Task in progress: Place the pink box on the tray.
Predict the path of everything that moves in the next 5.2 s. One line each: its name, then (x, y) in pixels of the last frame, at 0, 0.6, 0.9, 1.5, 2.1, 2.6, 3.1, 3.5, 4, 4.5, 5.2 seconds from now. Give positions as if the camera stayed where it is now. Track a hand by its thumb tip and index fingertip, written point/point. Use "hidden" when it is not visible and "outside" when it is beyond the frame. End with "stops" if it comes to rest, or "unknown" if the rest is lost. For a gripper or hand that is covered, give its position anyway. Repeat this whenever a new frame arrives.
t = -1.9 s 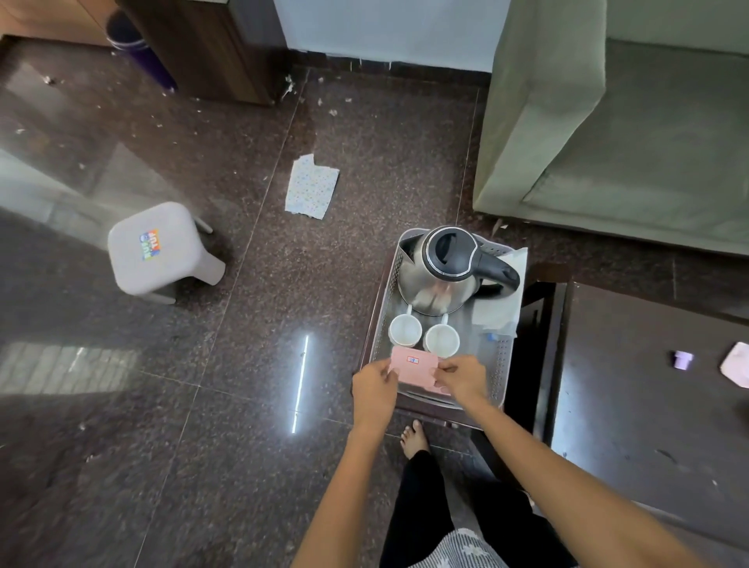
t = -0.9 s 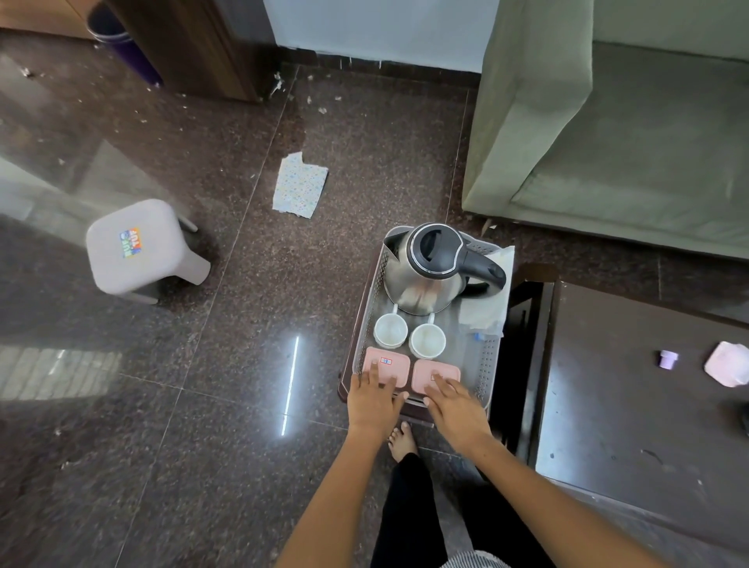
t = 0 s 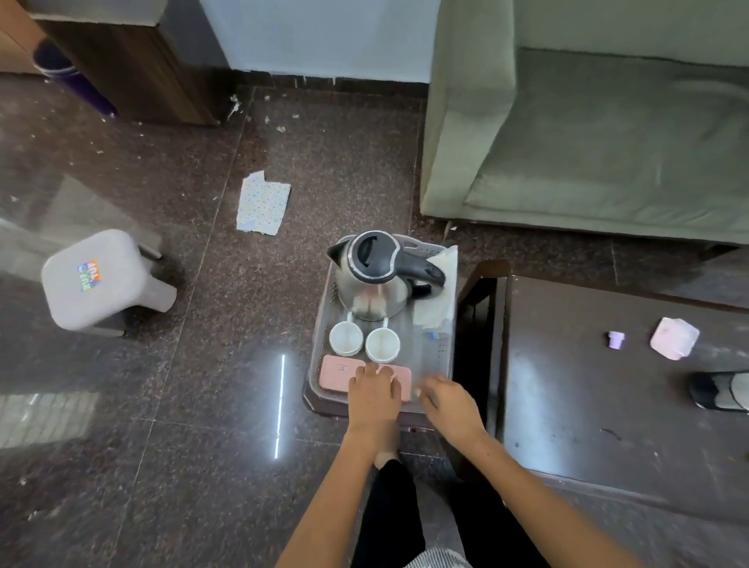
pink lidded box: (674, 338) (674, 338) (674, 338) (660, 334) (650, 388) (612, 366) (589, 366) (545, 364) (409, 376) (378, 373) (342, 371)
small purple plastic piece: (616, 340) (616, 340) (616, 340) (616, 340) (616, 340) (616, 340) (592, 349) (569, 358) (433, 353) (415, 351) hidden
left hand: (398, 376)/(394, 373) (643, 382)/(632, 384) (662, 376)/(655, 375) (660, 370)/(654, 365) (644, 378)/(638, 371) (616, 365)/(601, 351) (591, 364)/(576, 353) (542, 362)/(525, 353) (404, 374)/(385, 368) (373, 373)/(354, 371) (371, 407)/(367, 389)
right hand: (428, 391)/(422, 387) (667, 387)/(658, 380) (676, 350)/(688, 337) (656, 352)/(667, 322) (652, 387)/(664, 371) (640, 357)/(631, 350) (616, 361)/(601, 348) (566, 365)/(556, 351) (431, 366)/(425, 347) (390, 369)/(388, 370) (371, 364)/(365, 359)

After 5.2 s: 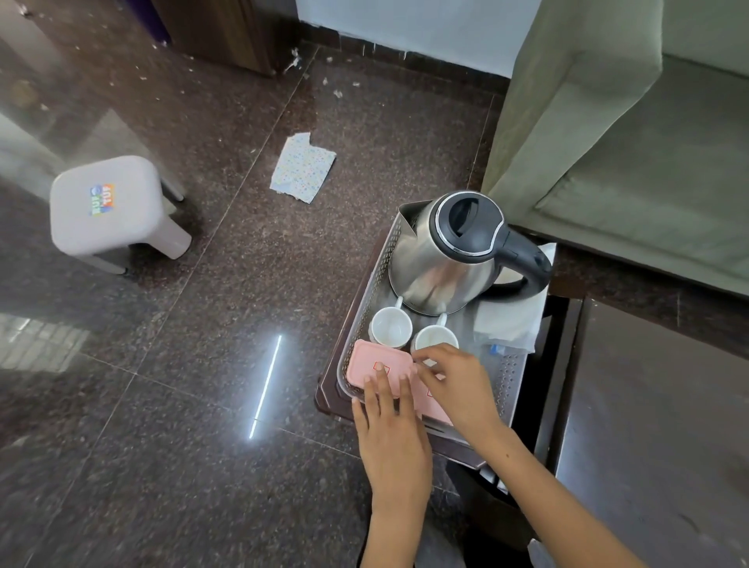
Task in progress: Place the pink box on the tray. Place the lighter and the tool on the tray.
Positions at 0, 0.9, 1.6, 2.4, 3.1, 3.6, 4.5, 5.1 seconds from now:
left hand: (413, 425)/(406, 398) (437, 413)/(434, 390) outside outside outside outside outside outside
right hand: (419, 368)/(412, 360) (470, 387)/(462, 379) outside outside outside outside outside outside

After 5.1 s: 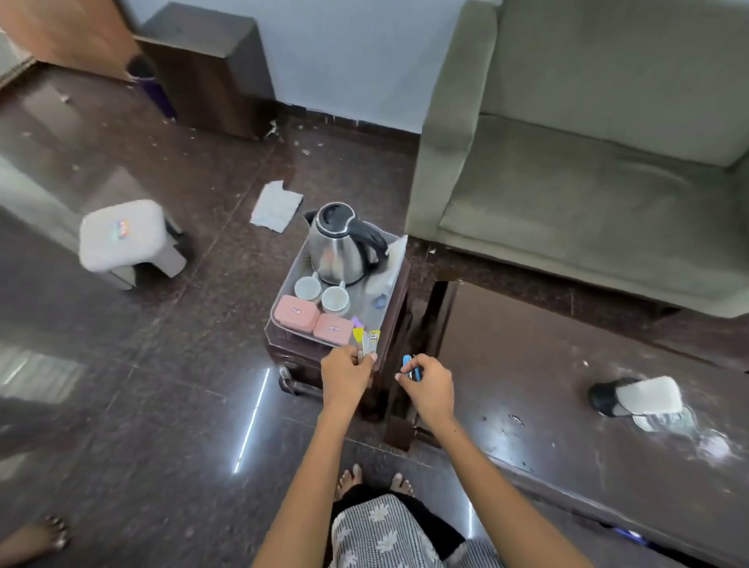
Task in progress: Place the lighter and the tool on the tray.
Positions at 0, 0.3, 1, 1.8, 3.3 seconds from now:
small purple plastic piece: (357, 322) (357, 322) (357, 322) (352, 316) (344, 286)
yellow and silver stapler: (366, 342) (337, 331) (302, 284) (357, 295) (347, 304)
blue lighter: (411, 368) (379, 349) (362, 302) (357, 293) (357, 293)
left hand: (372, 355)/(363, 372) (343, 342)/(340, 357) (314, 306)/(301, 309) (326, 310)/(342, 304) (337, 308)/(346, 307)
right hand: (398, 378)/(404, 375) (369, 359)/(369, 355) (349, 313)/(362, 318) (352, 303)/(359, 309) (369, 317)/(363, 323)

